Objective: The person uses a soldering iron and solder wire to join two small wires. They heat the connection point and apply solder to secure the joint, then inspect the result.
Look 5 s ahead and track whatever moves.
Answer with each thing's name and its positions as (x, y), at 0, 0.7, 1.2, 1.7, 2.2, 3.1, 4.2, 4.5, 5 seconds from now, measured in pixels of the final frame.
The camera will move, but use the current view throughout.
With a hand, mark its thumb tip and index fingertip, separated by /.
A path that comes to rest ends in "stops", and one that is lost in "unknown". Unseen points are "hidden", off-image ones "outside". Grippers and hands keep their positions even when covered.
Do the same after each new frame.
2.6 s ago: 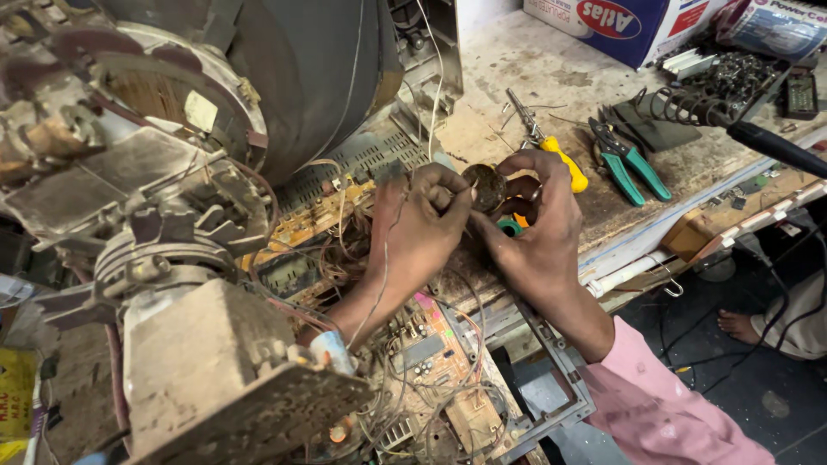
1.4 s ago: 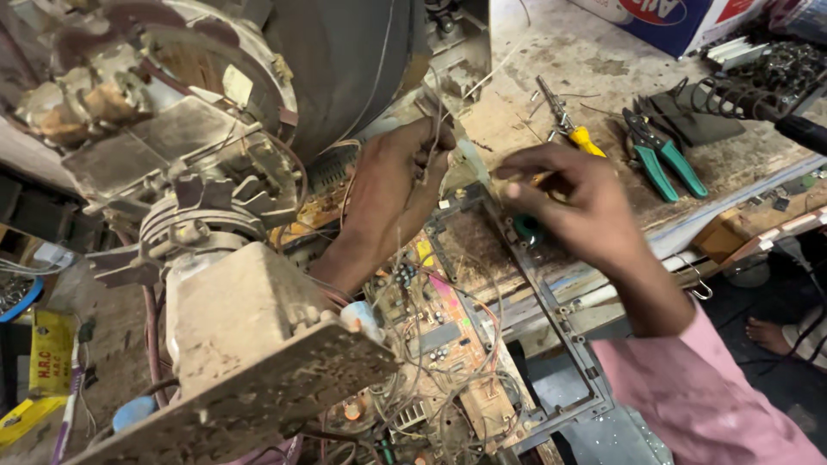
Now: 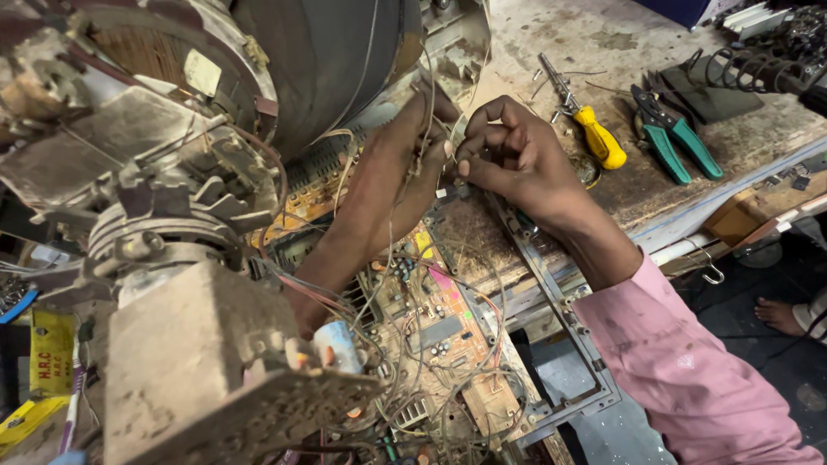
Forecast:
short wire with white connector: (442, 191) (438, 198) (458, 187) (466, 179) (475, 177) (480, 179) (487, 177) (490, 172) (491, 164)
long thin white wire: (473, 90) (470, 99) (465, 93) (474, 80) (490, 59) (494, 63) (488, 76) (493, 71) (497, 64)
left hand: (442, 149)/(453, 110) (441, 159)/(438, 145) (450, 152)/(442, 155) (455, 144)/(449, 150) (460, 145)/(456, 147) (460, 147)/(459, 153) (477, 145)/(470, 146) (479, 140)/(476, 137) (480, 132)/(477, 136)
right hand: (463, 169)/(472, 134) (466, 163)/(470, 134) (467, 213)/(479, 190) (479, 191)/(477, 177) (500, 191)/(493, 172) (502, 188)/(491, 174) (505, 187)/(500, 175) (507, 183)/(501, 169) (511, 178)/(503, 163)

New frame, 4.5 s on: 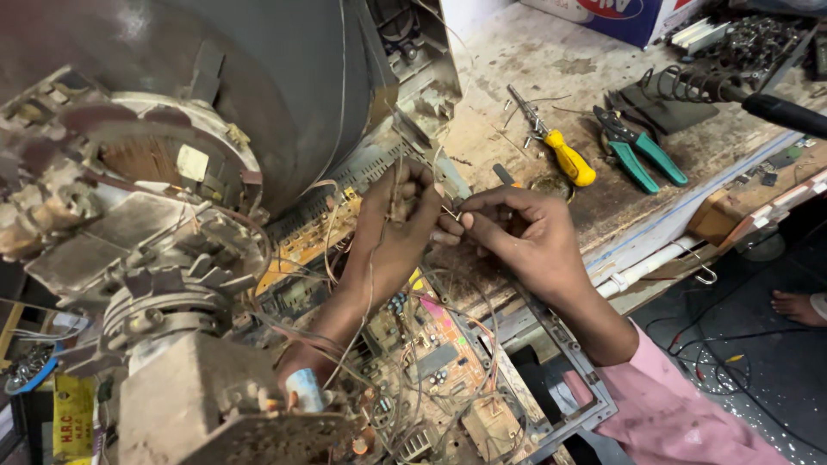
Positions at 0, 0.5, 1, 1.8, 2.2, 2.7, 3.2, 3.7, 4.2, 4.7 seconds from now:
black-handled soldering iron: (760, 105) (760, 105) (760, 105) (759, 104) outside (688, 257) (646, 263) (643, 268) (640, 265) (626, 216)
long thin white wire: (443, 132) (444, 127) (450, 116) (443, 125) (437, 123) (435, 128) (432, 132) (432, 132) (432, 132) (435, 64)
left hand: (439, 189)/(437, 187) (437, 184)/(438, 186) (436, 183)/(436, 187) (427, 187)/(428, 190) (423, 184)/(423, 190) stops
right hand: (470, 222)/(465, 209) (473, 218)/(466, 204) (475, 214)/(465, 200) (764, 138)/(817, 121) outside/(825, 130) (725, 250)/(725, 261) (677, 262)/(658, 260) (673, 269)/(660, 272) (672, 266)/(654, 264) (662, 229)/(649, 229)

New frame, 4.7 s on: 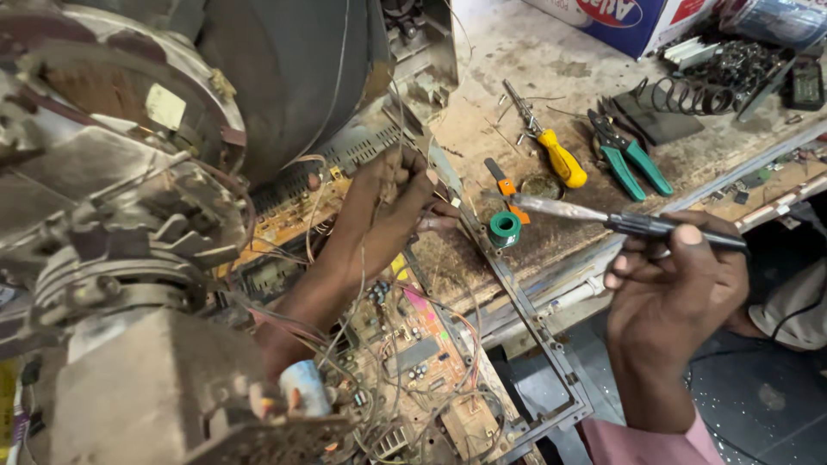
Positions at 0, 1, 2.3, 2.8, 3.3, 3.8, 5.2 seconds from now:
black-handled soldering iron: (623, 222) (567, 212) (572, 210) (583, 182) (538, 126) (498, 134) (533, 121)
short wire with white connector: (451, 200) (442, 202) (442, 203) (445, 204) (450, 208) (446, 209) (470, 214)
long thin white wire: (460, 32) (460, 32) (460, 32) (460, 32) (460, 32) (460, 32) (466, 96)
left hand: (432, 173)/(428, 175) (425, 178)/(421, 177) (424, 181)/(422, 179) (427, 179)/(423, 178) (430, 180)/(430, 180) (432, 185)/(435, 185) (440, 186)/(459, 174)
right hand: (686, 238)/(670, 236) (633, 219)/(623, 213) (637, 217)/(629, 213) (632, 220)/(637, 199) (501, 202)/(535, 157) (459, 215)/(500, 145) (481, 213)/(535, 135)

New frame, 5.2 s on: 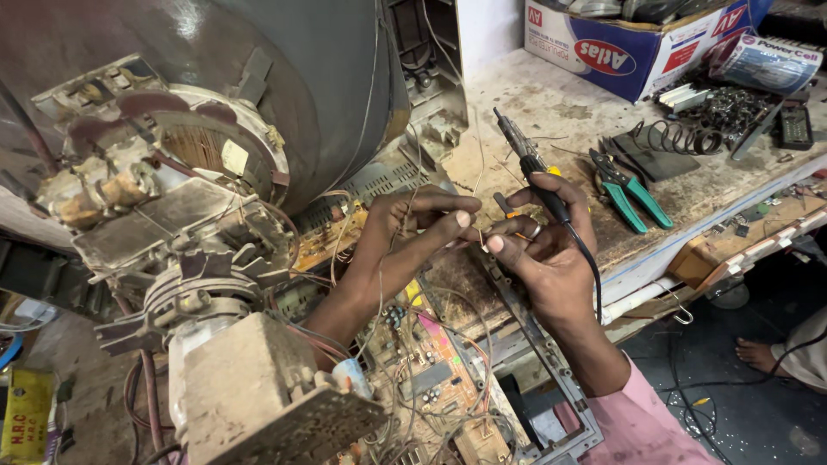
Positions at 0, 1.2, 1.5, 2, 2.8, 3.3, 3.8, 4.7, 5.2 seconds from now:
black-handled soldering iron: (534, 169) (533, 171) (536, 165) (569, 145) (566, 151) (549, 162) (538, 168) (620, 203) (647, 268)
short wire with white connector: (483, 243) (478, 245) (477, 247) (490, 248) (493, 252) (495, 253) (490, 259) (497, 259) (501, 258)
long thin white wire: (478, 142) (497, 143) (499, 145) (520, 145) (509, 138) (506, 139) (498, 148) (511, 154) (516, 150)
left hand: (458, 219)/(473, 209) (469, 236)/(464, 210) (472, 239)/(477, 213) (480, 247)/(475, 224) (483, 255)/(495, 228) (485, 256)/(502, 220) (480, 258)/(493, 224) (486, 263)/(497, 227) (490, 255)/(501, 225)
right hand: (493, 243)/(538, 177) (487, 247)/(531, 180) (488, 235)/(537, 168) (501, 207)/(571, 138) (505, 214)/(567, 152) (489, 229)/(548, 156) (492, 233)/(538, 164) (606, 253)/(617, 230) (696, 323)/(681, 285)

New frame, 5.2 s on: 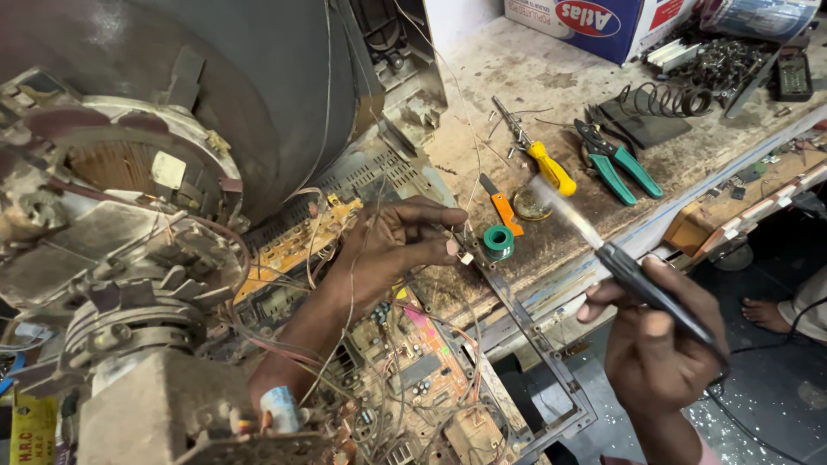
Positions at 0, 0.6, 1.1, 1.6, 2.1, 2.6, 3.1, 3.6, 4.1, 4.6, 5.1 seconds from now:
black-handled soldering iron: (612, 258) (584, 264) (577, 292) (567, 296) (565, 294) (567, 293) (563, 292) (578, 287) (583, 286) (581, 291) (568, 294)
long thin white wire: (474, 139) (470, 151) (472, 152) (470, 156) (470, 159) (467, 161) (465, 161) (467, 159) stops
right hand: (662, 315)/(648, 274) (645, 281)/(601, 266) (627, 335)/(611, 296) (614, 342)/(597, 303) (613, 337)/(596, 301) (613, 336)/(598, 302) (612, 336)/(594, 301) (629, 333)/(608, 294) (637, 331)/(616, 292) (636, 333)/(616, 297) (619, 338)/(599, 301)

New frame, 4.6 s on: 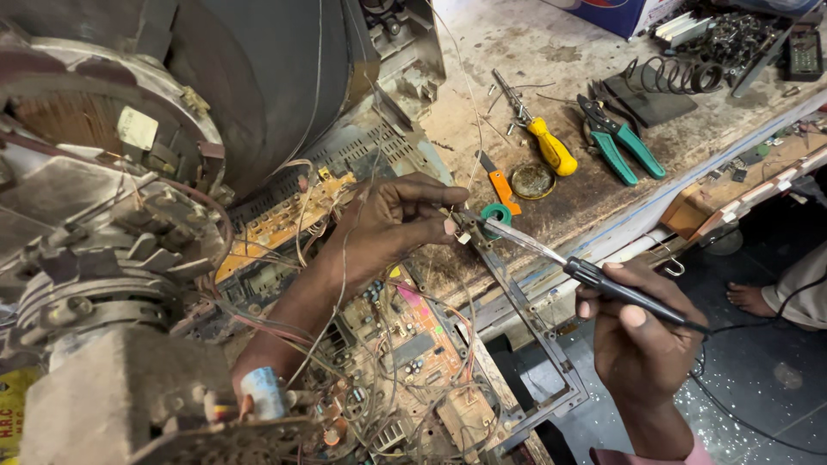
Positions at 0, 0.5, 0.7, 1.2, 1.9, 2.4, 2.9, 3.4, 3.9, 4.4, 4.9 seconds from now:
black-handled soldering iron: (580, 270) (567, 273) (566, 274) (592, 266) (775, 202) (809, 119) (747, 124) (747, 124) (747, 124) hidden hidden
short wire with white connector: (463, 235) (459, 238) (458, 238) (457, 238) (461, 237) (457, 246) (449, 248) (454, 270) (417, 273) (322, 263) (252, 256)
left hand: (453, 241)/(467, 199) (447, 238)/(464, 201) (446, 242)/(462, 201) (446, 241)/(462, 202) (450, 235)/(462, 202) (445, 247)/(459, 211) (434, 251)/(456, 213) (436, 263)/(453, 182) (398, 303)/(403, 260) (167, 457)/(189, 417) outside
right hand: (636, 313)/(617, 276) (619, 317)/(599, 280) (619, 316)/(600, 280) (649, 315)/(627, 277) outside/(810, 221) outside (737, 138)/(736, 118) (467, 251)/(453, 230) (412, 284)/(398, 260) (344, 245)/(329, 203) (155, 299)/(175, 258)

